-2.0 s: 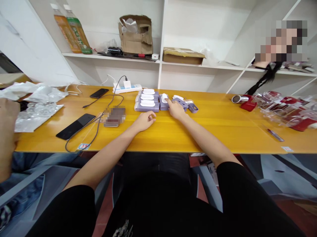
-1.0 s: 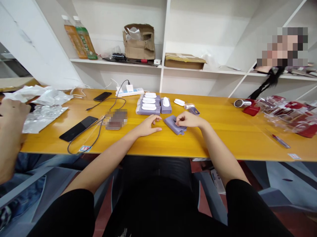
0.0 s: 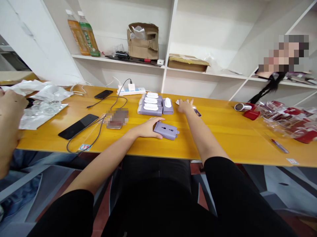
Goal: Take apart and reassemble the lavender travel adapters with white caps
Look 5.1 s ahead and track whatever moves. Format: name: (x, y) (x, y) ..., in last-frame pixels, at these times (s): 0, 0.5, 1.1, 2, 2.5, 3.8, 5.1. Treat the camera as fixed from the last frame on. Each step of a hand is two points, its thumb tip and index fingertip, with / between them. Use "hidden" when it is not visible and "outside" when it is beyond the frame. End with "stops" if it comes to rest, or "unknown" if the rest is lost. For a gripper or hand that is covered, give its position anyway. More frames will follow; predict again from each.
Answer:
large lavender adapter body: (166, 131) (165, 131) (165, 128) (163, 129) (165, 129) (167, 129) (167, 123)
white oval cap: (179, 103) (179, 106) (177, 117) (166, 125) (166, 125) (165, 125) (164, 118)
small lavender insert: (197, 113) (197, 113) (197, 113) (197, 113) (197, 113) (196, 112) (167, 120)
left hand: (163, 139)/(165, 120) (162, 139)/(165, 120) (162, 136)/(162, 122) (162, 137)/(162, 122) (161, 137)/(162, 122) (162, 133)/(162, 120) (168, 125)/(165, 116)
right hand: (180, 108)/(180, 102) (178, 108)/(182, 105) (176, 119)/(177, 118) (166, 127)/(163, 121) (167, 128)/(163, 121) (192, 114)/(196, 111) (169, 127)/(169, 118)

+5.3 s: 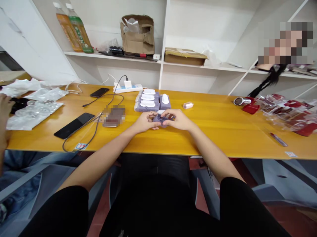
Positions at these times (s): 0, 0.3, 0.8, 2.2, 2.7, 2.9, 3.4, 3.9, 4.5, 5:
small lavender insert: (160, 118) (159, 122) (161, 125) (156, 113) (155, 113) (155, 114) (154, 114) (153, 114) stops
left hand: (164, 126)/(160, 118) (163, 130)/(160, 122) (162, 130)/(162, 122) (159, 119)/(158, 108) (157, 116)/(157, 110) (155, 117)/(156, 111) (153, 117)/(156, 111) (153, 117)/(157, 111) (152, 117)/(157, 112) (149, 116)/(153, 112)
right hand: (159, 125)/(161, 119) (156, 125)/(160, 118) (162, 115)/(166, 113) (164, 115)/(163, 113) (162, 117)/(162, 115) (161, 118)/(161, 117) (161, 118)/(158, 116) (160, 119)/(157, 116) (158, 120)/(155, 117) (158, 120)/(154, 116)

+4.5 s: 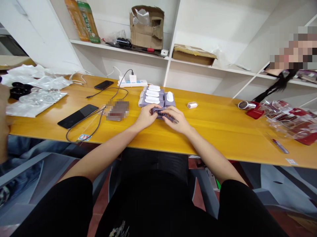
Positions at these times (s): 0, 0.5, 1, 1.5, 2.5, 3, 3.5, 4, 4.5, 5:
left hand: (156, 114)/(161, 109) (154, 112)/(159, 109) (154, 111)/(158, 107) (156, 112)/(160, 105) (158, 114)/(163, 104) (158, 114)/(162, 105) (158, 114)/(162, 105) (156, 113)/(163, 106) (159, 113)/(162, 104) (164, 117)/(163, 104)

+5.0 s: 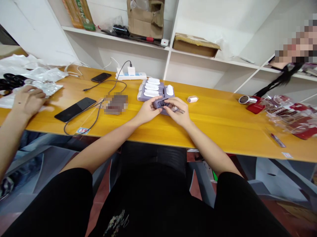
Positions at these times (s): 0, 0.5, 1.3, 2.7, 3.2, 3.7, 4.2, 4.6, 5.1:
large lavender adapter body: (166, 111) (166, 111) (166, 111) (166, 111) (166, 111) (168, 109) (163, 110) (160, 104) (161, 104)
white oval cap: hidden hidden (168, 105) (168, 105) (168, 106) (169, 106) (163, 108) (160, 101) (161, 102)
small lavender insert: (159, 103) (161, 105) (165, 117) (164, 124) (169, 107) (188, 99) (195, 103) stops
left hand: (163, 111)/(163, 97) (165, 112)/(166, 102) (164, 112)/(166, 115) (161, 124)/(164, 120) (164, 109)/(161, 103) (162, 117)/(162, 104) (158, 118)/(158, 104) (156, 113)/(154, 98) (157, 113)/(155, 98)
right hand: (164, 107)/(163, 103) (166, 106)/(167, 97) (167, 112)/(167, 106) (185, 105)/(185, 102) (175, 109)/(172, 100) (191, 96)/(188, 94) (197, 102)/(193, 99) (197, 99)/(196, 96) (195, 99)/(193, 97)

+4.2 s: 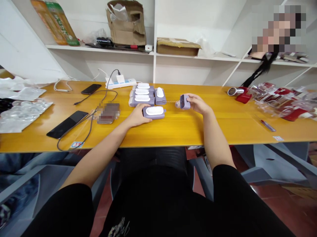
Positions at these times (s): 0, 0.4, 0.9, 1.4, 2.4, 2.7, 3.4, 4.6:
large lavender adapter body: (154, 113) (150, 107) (151, 107) (154, 109) (154, 113) stops
white oval cap: (155, 111) (150, 105) (151, 105) (154, 107) (155, 111) stops
small lavender insert: (185, 101) (186, 99) (184, 100) (172, 107) (169, 110) (169, 109) (170, 109) (167, 110)
left hand: (151, 120)/(150, 107) (149, 116)/(145, 102) (150, 116)/(146, 102) (152, 119)/(149, 104) (152, 121)/(150, 107) stops
right hand: (186, 100)/(182, 97) (185, 97)/(184, 95) (183, 98)/(182, 95) (170, 105)/(169, 102) (163, 111)/(163, 104) (164, 110)/(164, 103) (165, 111)/(164, 103) (161, 108)/(159, 102)

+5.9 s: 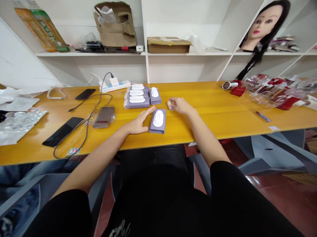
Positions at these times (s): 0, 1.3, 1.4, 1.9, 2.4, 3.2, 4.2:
large lavender adapter body: (158, 122) (154, 115) (154, 115) (153, 117) (149, 112) (146, 108) (146, 109)
white oval cap: (158, 118) (154, 112) (154, 112) (153, 114) (148, 109) (146, 107) (146, 108)
small white and clear insert: (171, 105) (167, 104) (167, 104) (166, 103) (168, 101) (161, 107) (160, 108)
left hand: (148, 129)/(155, 107) (153, 120)/(146, 101) (153, 120)/(146, 102) (152, 121)/(144, 111) (149, 120)/(141, 105) (146, 116)/(137, 101) (145, 117)/(138, 102)
right hand: (169, 106)/(167, 102) (166, 103)/(167, 102) (166, 104)/(166, 102) (163, 106)/(164, 101) (170, 94)/(171, 90) (156, 104)/(158, 101) (154, 104)/(158, 103)

